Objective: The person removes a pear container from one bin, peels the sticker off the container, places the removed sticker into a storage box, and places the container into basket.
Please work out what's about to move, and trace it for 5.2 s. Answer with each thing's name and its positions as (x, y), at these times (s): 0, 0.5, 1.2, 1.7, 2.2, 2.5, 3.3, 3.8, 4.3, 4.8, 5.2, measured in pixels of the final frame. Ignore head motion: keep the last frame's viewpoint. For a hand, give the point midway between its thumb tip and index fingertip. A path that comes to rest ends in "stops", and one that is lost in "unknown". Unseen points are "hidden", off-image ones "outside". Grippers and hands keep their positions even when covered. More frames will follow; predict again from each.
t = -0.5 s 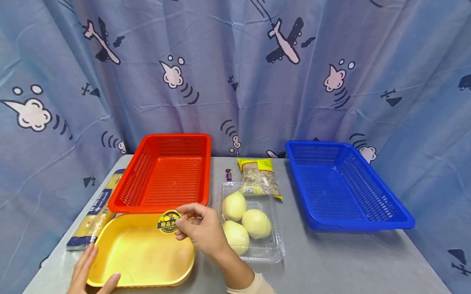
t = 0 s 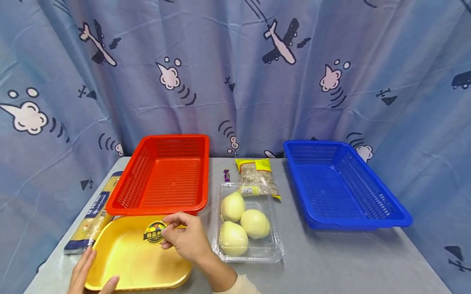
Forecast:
round yellow and black sticker: (155, 233) (146, 238) (143, 245) (146, 248) (148, 253) stops
right hand: (170, 226) (161, 232) (157, 240) (160, 243) (164, 247) (161, 245) (155, 235) (164, 223) (179, 215) (204, 206) (217, 204)

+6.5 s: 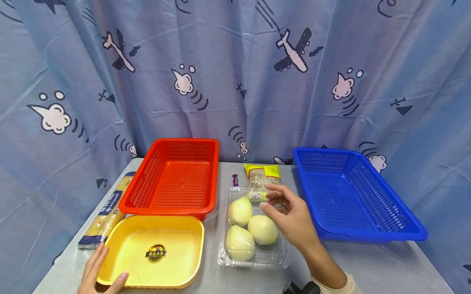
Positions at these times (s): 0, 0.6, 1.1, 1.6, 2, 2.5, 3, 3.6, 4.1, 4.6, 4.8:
left hand: (127, 256) (128, 256) (128, 254) (128, 254) (128, 254) (128, 255) (128, 255) (123, 252) (125, 246) (129, 239) (130, 236)
right hand: (271, 196) (282, 193) (283, 197) (283, 202) (282, 206) (280, 209) stops

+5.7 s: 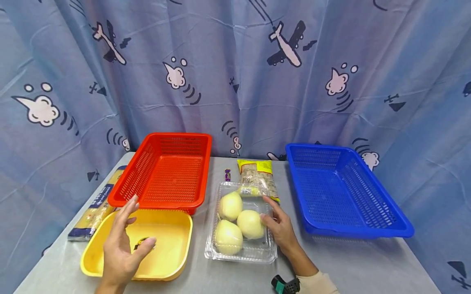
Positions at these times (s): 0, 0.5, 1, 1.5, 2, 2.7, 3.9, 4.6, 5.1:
left hand: (153, 218) (174, 215) (196, 211) (213, 209) (228, 209) (234, 208) stops

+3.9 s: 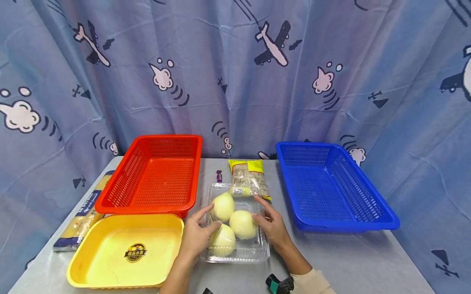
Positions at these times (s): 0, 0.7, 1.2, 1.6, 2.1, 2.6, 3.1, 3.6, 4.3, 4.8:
clear plastic container of pears: (235, 224) (235, 224) (235, 224) (235, 225) (238, 221) (242, 216) (237, 208) (219, 197) (187, 177) (169, 168)
left hand: (224, 213) (227, 212) (228, 212) (227, 212) (229, 208) (232, 204) (225, 196) (207, 184) (175, 166) (158, 158)
right hand: (261, 205) (260, 205) (259, 206) (259, 206) (263, 202) (266, 197) (261, 190) (244, 181) (213, 164) (193, 155)

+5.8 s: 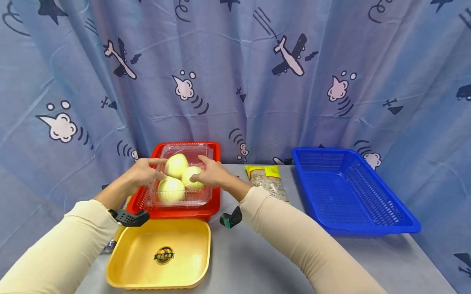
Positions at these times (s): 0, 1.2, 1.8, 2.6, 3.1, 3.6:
clear plastic container of pears: (183, 176) (183, 183) stops
left hand: (176, 169) (174, 179) (175, 184) (175, 183) (175, 178) (184, 171)
right hand: (203, 167) (200, 180) (201, 183) (201, 185) (201, 179) (206, 175)

